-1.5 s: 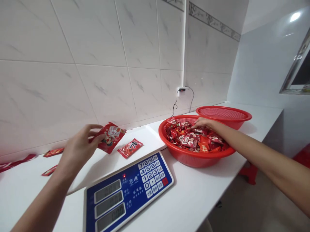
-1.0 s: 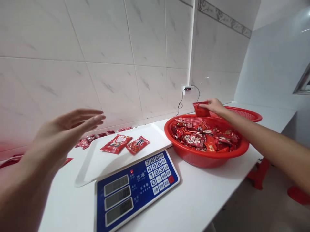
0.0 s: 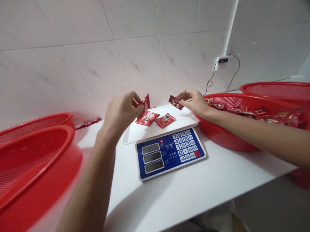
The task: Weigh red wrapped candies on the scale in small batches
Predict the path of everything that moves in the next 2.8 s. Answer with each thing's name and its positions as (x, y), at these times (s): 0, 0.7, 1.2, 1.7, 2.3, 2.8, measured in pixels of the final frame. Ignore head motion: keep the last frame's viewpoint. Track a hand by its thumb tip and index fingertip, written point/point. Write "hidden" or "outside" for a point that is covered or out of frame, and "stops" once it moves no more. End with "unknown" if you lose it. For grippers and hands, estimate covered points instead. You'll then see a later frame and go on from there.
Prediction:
red printed snack packet: (148, 118) (148, 118) (148, 118) (148, 118) (148, 118) (154, 114)
red packet with yellow print: (145, 106) (146, 125) (150, 126) (150, 126) (150, 126) (150, 123)
small dark red candy: (176, 102) (175, 105) (175, 115) stops
left hand: (141, 108)/(141, 107) (140, 129)/(141, 128) (137, 116)/(138, 117) (142, 117)/(139, 117) (149, 111)/(143, 108) (158, 130)/(157, 115)
right hand: (175, 103)/(175, 99) (176, 106)/(176, 103) (174, 110)/(173, 108) (176, 108)/(174, 107) (176, 108)/(174, 107) (170, 123)/(167, 114)

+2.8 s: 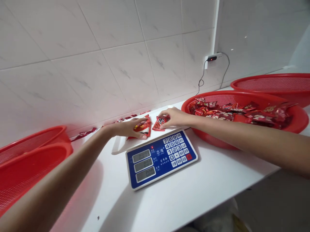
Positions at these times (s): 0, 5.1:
left hand: (148, 137)/(148, 120) (224, 143)/(237, 149)
right hand: (161, 128)/(158, 118) (203, 96)/(199, 89)

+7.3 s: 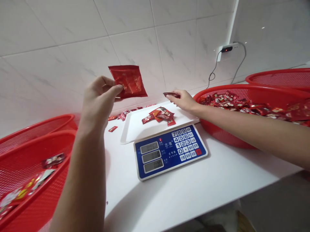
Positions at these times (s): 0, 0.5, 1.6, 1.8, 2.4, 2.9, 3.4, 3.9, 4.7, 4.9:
plain red square packet: (128, 82) (131, 82) (135, 84) (135, 84) (137, 85) (138, 85) (139, 86) (139, 86) (194, 77) (191, 84)
small dark red candy: (171, 95) (171, 95) (180, 113) stops
left hand: (124, 88)/(118, 89) (123, 88)/(119, 89) (127, 90)/(123, 90) (128, 90)/(124, 90) (130, 90)/(127, 91) (131, 90)/(127, 92) (132, 91)/(128, 92) (131, 91)/(128, 92) (167, 110)/(155, 96) (180, 116)/(168, 98)
right hand: (166, 96)/(167, 99) (165, 97)/(167, 99) (170, 79)/(165, 85) (172, 80)/(166, 87) (170, 83)/(165, 91) (164, 89)/(164, 95) (163, 89)/(164, 96) (163, 90)/(163, 96) (194, 70)/(197, 78) (191, 77)/(193, 84)

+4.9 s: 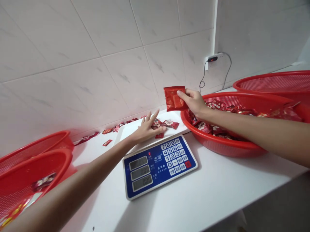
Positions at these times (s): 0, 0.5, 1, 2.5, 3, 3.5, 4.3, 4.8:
plain red square packet: (175, 98) (175, 104) (178, 102) (176, 109) (176, 109) (167, 124) stops
bunch of red wrapped candies: (157, 126) (167, 126) (165, 122) hidden hidden hidden hidden hidden
left hand: (168, 129)/(158, 111) (174, 127)/(174, 122) (167, 124)/(168, 123) unknown
right hand: (175, 92)/(178, 98) (175, 97)/(175, 100) (177, 97)/(176, 100) (177, 105)/(174, 107) (176, 104)/(174, 106) (164, 108)/(164, 108) (167, 93)/(160, 95) (169, 97)/(161, 99)

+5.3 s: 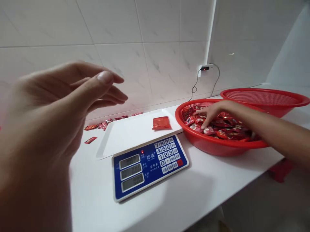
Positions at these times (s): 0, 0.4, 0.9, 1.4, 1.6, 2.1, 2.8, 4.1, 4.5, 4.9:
bunch of red and white candies: hidden hidden (195, 120) (170, 88) (137, 106) (140, 121) (144, 126) stops
small orange-red candy: hidden hidden hidden hidden hidden hidden (171, 107) (166, 111) (171, 105) (171, 105)
left hand: (120, 77)/(118, 78) (131, 83)/(124, 87) (134, 85)/(129, 87) (116, 82)/(118, 79) (110, 84)/(113, 84) (104, 84)/(109, 86) (113, 86)/(117, 87) (115, 88)/(120, 89) (118, 89)/(123, 91) (120, 89)/(125, 91)
right hand: (202, 122)/(195, 111) (203, 119)/(196, 116) (198, 131)/(189, 122) (168, 97)/(167, 84) (138, 111)/(137, 99) (148, 112)/(143, 108) (164, 102)/(164, 100) (156, 102)/(158, 102) (167, 101)/(166, 95) (167, 101)/(166, 95)

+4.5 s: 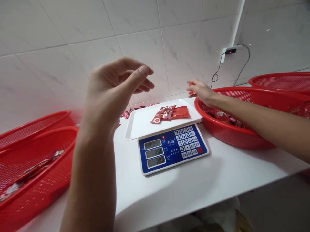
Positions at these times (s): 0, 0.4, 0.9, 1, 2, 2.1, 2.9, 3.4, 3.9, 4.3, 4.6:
small orange-red candy: (192, 93) (192, 92) (192, 94) (192, 94) (174, 111) stops
left hand: (149, 71)/(154, 74) (151, 72)/(156, 73) (155, 74)/(160, 75) (155, 74)/(161, 75) (161, 75)/(165, 78) (162, 76)/(165, 78) (165, 79)/(166, 83) stops
right hand: (186, 89)/(185, 83) (187, 89)/(185, 83) (186, 90)/(183, 85) (186, 90)/(184, 85) (179, 93)/(182, 82) (179, 93)/(182, 82) (199, 97)/(194, 97) (208, 103)/(209, 106) (205, 107)/(206, 108) (211, 96)/(210, 98) (208, 96)/(206, 92)

